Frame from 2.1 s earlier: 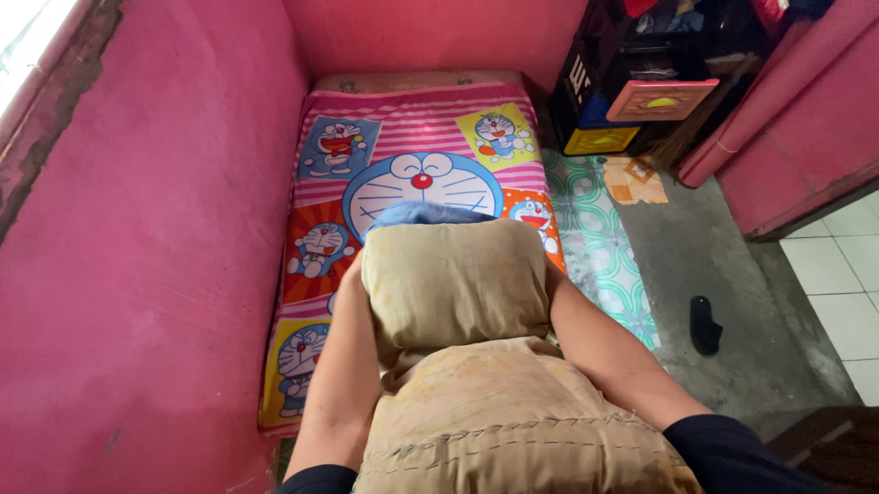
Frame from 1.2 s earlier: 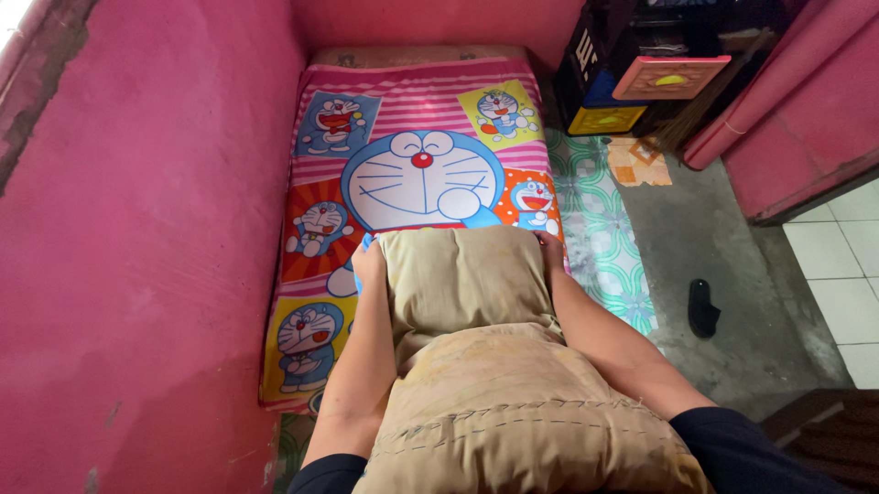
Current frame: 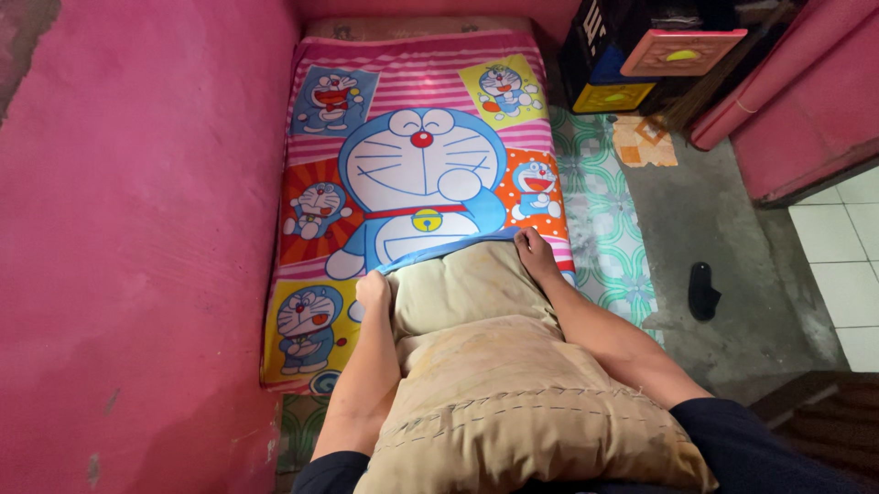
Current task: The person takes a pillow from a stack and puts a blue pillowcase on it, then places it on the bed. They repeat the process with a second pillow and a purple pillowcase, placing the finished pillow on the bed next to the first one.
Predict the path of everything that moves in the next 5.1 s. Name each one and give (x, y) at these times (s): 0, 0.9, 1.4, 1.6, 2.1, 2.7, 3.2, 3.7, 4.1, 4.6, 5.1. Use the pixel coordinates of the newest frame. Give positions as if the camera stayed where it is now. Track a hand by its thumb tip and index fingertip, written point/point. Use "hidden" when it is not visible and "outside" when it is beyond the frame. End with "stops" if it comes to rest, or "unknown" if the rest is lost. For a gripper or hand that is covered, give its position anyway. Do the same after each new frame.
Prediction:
beige pillow: (501, 365) (505, 370) (502, 371) (496, 385) (497, 390) (504, 387) (510, 396) (512, 406) (513, 411) (516, 417) (518, 418)
blue pillowcase: (450, 247) (467, 298) (464, 297) (459, 275) (456, 205) (470, 236) (471, 264) (472, 260) (471, 261) (486, 276) (438, 252)
left hand: (372, 269)/(376, 277) (426, 311)/(415, 308) (427, 310)/(425, 317) (408, 280)/(408, 291) (417, 265)/(424, 227) (381, 252)/(398, 250) (403, 266)/(400, 263) (421, 254)/(416, 265) (416, 247)/(422, 257) (410, 249)/(390, 266) (410, 234)/(427, 244)
right hand: (514, 234)/(518, 234) (504, 283)/(510, 292) (515, 287)/(516, 277) (530, 266)/(522, 254) (556, 194)/(566, 186) (534, 263)/(534, 257) (547, 273)/(556, 263) (565, 271)/(558, 272) (546, 294)/(550, 284) (551, 332)/(553, 324) (459, 282)/(458, 267)

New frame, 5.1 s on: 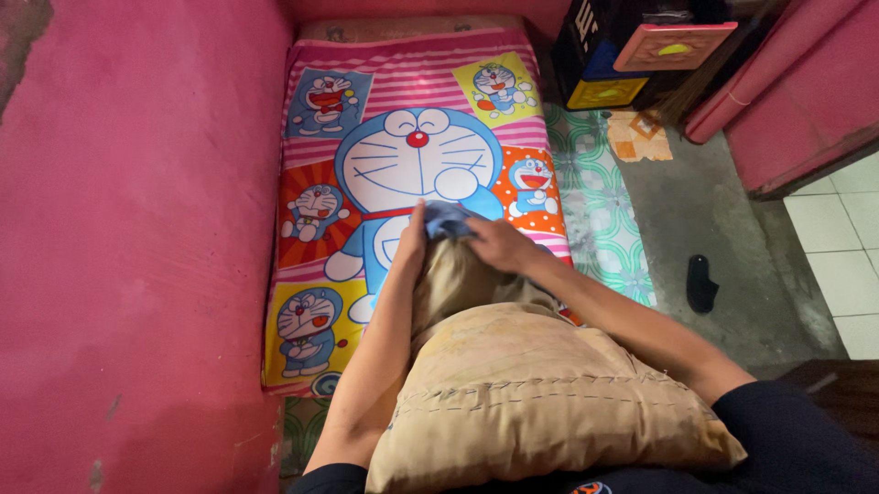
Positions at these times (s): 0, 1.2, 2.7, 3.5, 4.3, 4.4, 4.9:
beige pillow: (525, 373) (541, 368) (521, 297) (594, 281) (597, 318) (598, 327) (596, 332)
blue pillowcase: (448, 220) (404, 259) (425, 129) (419, 222) (475, 303) (487, 297) (496, 285)
left hand: (421, 203)/(436, 215) (398, 237)/(410, 251) (464, 193)/(472, 210) (465, 208)/(464, 214) (503, 309)/(499, 287) (495, 300)/(496, 282) (467, 298)/(468, 278)
right hand: (468, 244)/(467, 231) (434, 272)/(436, 267) (461, 145)/(460, 137) (480, 152)/(490, 111) (533, 295)/(521, 295) (533, 302)/(514, 293) (541, 267)/(525, 251)

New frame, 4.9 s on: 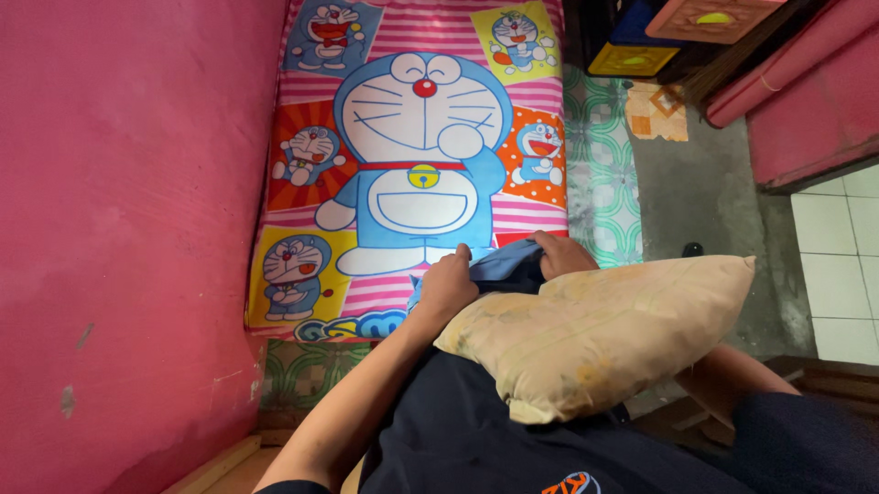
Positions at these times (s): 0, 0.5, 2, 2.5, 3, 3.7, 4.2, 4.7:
beige pillow: (593, 333) (596, 336) (592, 354) (528, 362) (535, 386) (490, 375) (480, 362) (486, 353)
blue pillowcase: (497, 270) (497, 272) (500, 240) (449, 215) (457, 261) (478, 273) (453, 233) (446, 228)
left hand: (465, 280)/(469, 258) (483, 290)/(470, 285) (442, 239)/(441, 246) (413, 199)/(413, 206) (398, 280)/(398, 286) (471, 292)/(479, 267) (444, 260)/(464, 241) (434, 253)/(452, 233)
right hand: (547, 257)/(533, 238) (555, 254)/(546, 243) (549, 220)/(539, 208) (484, 234)/(487, 208) (524, 316)/(525, 297) (515, 279)/(489, 249) (520, 251)/(512, 247) (513, 242)/(506, 226)

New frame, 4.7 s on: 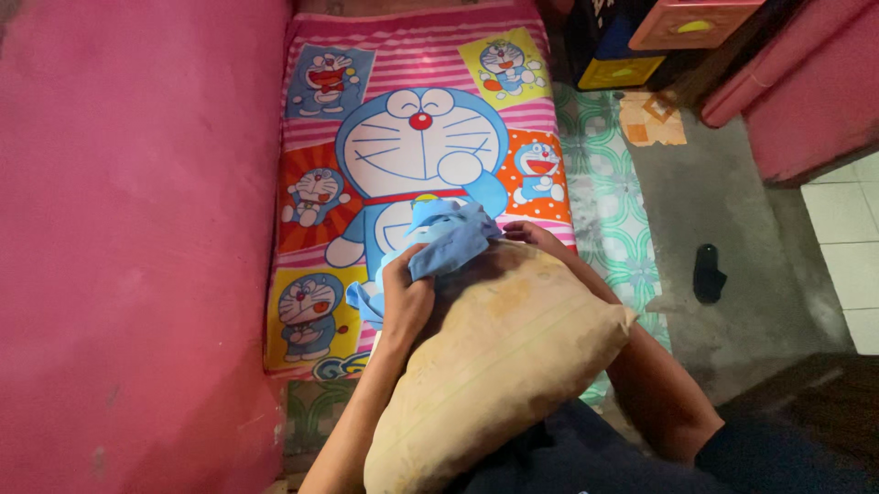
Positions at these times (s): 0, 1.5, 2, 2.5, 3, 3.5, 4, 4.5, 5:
beige pillow: (494, 360) (485, 339) (524, 354) (515, 347) (469, 328) (507, 378) (484, 317) (503, 334) (498, 341)
blue pillowcase: (439, 243) (360, 329) (369, 316) (385, 285) (456, 184) (478, 260) (463, 361) (399, 347) (394, 343)
left hand: (427, 270)/(442, 248) (378, 229)/(369, 245) (432, 309)/(429, 301) (401, 264)/(405, 274) (364, 229)/(373, 243) (376, 282)/(378, 291) (370, 288)/(376, 283) (397, 337)/(391, 321) (409, 380)/(399, 374)
right hand: (509, 247)/(501, 232) (380, 273)/(376, 267) (427, 298)/(413, 286) (499, 279)/(494, 274) (516, 200)/(517, 187) (581, 265)/(577, 248) (577, 282)/(568, 272) (571, 330)/(565, 317) (559, 354)/(539, 339)

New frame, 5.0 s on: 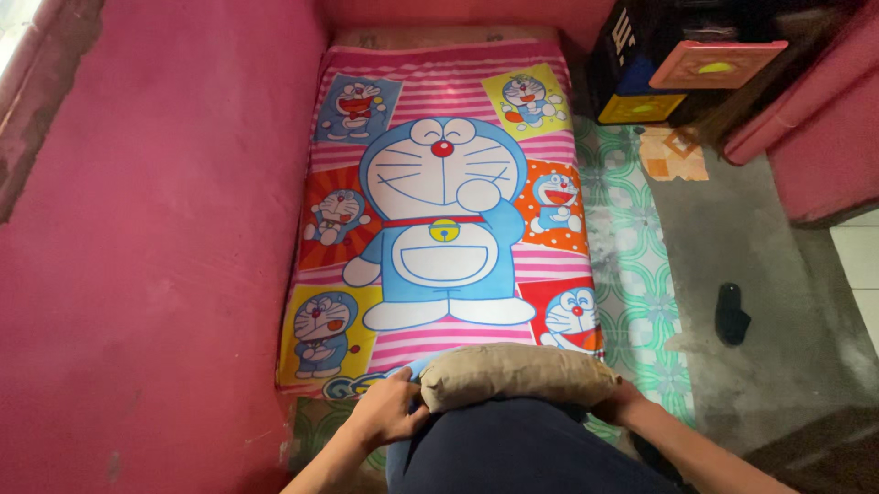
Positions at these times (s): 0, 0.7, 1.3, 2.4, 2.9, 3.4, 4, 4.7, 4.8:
beige pillow: (515, 375) (485, 307) (478, 173) (502, 314) hidden hidden hidden hidden hidden
blue pillowcase: (412, 373) (484, 365) (473, 273) (497, 366) (503, 381) (505, 370) (473, 358) (504, 315) (494, 319)
left hand: (427, 409)/(418, 403) (410, 357)/(410, 351) (396, 233)/(376, 232) (400, 336)/(418, 338) (427, 341)/(427, 354) (453, 358)/(443, 375) (440, 328)/(431, 303) (449, 348)/(457, 317) (446, 344)/(449, 324)
right hand: (577, 392)/(557, 376) (569, 350)/(557, 345) (563, 206)/(584, 180) (588, 344)/(572, 350) (578, 335)/(548, 346) (556, 348)/(546, 321) (552, 364)/(528, 344) (559, 334)/(525, 266) (566, 319)/(530, 269)

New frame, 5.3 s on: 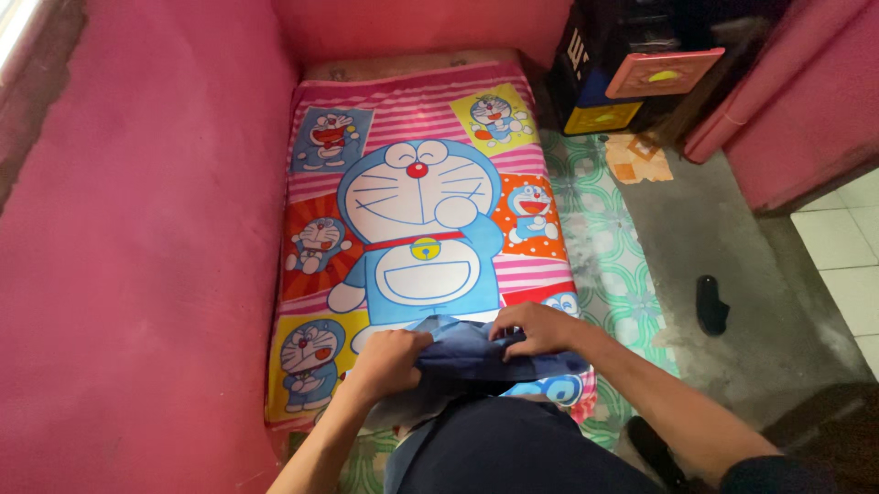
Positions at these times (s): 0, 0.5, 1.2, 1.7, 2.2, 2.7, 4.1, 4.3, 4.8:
blue pillowcase: (467, 360) (467, 344) (460, 328) (458, 304) (459, 326) (464, 321) (464, 322) (464, 313) (486, 318)
left hand: (408, 369)/(420, 352) (429, 363)/(439, 341) (456, 334)/(439, 270) (444, 306)/(449, 269) (451, 319)/(454, 288) (463, 306)/(456, 262) (437, 333)/(437, 317) (436, 326)/(436, 292) (457, 321)/(444, 305)
right hand: (510, 355)/(497, 336) (501, 303)/(500, 296) (491, 311)/(472, 293) (477, 290)/(467, 263) (470, 273)/(470, 256) (497, 300)/(477, 282) (491, 314)/(465, 296) (498, 306)/(471, 288) (497, 292)/(476, 249)

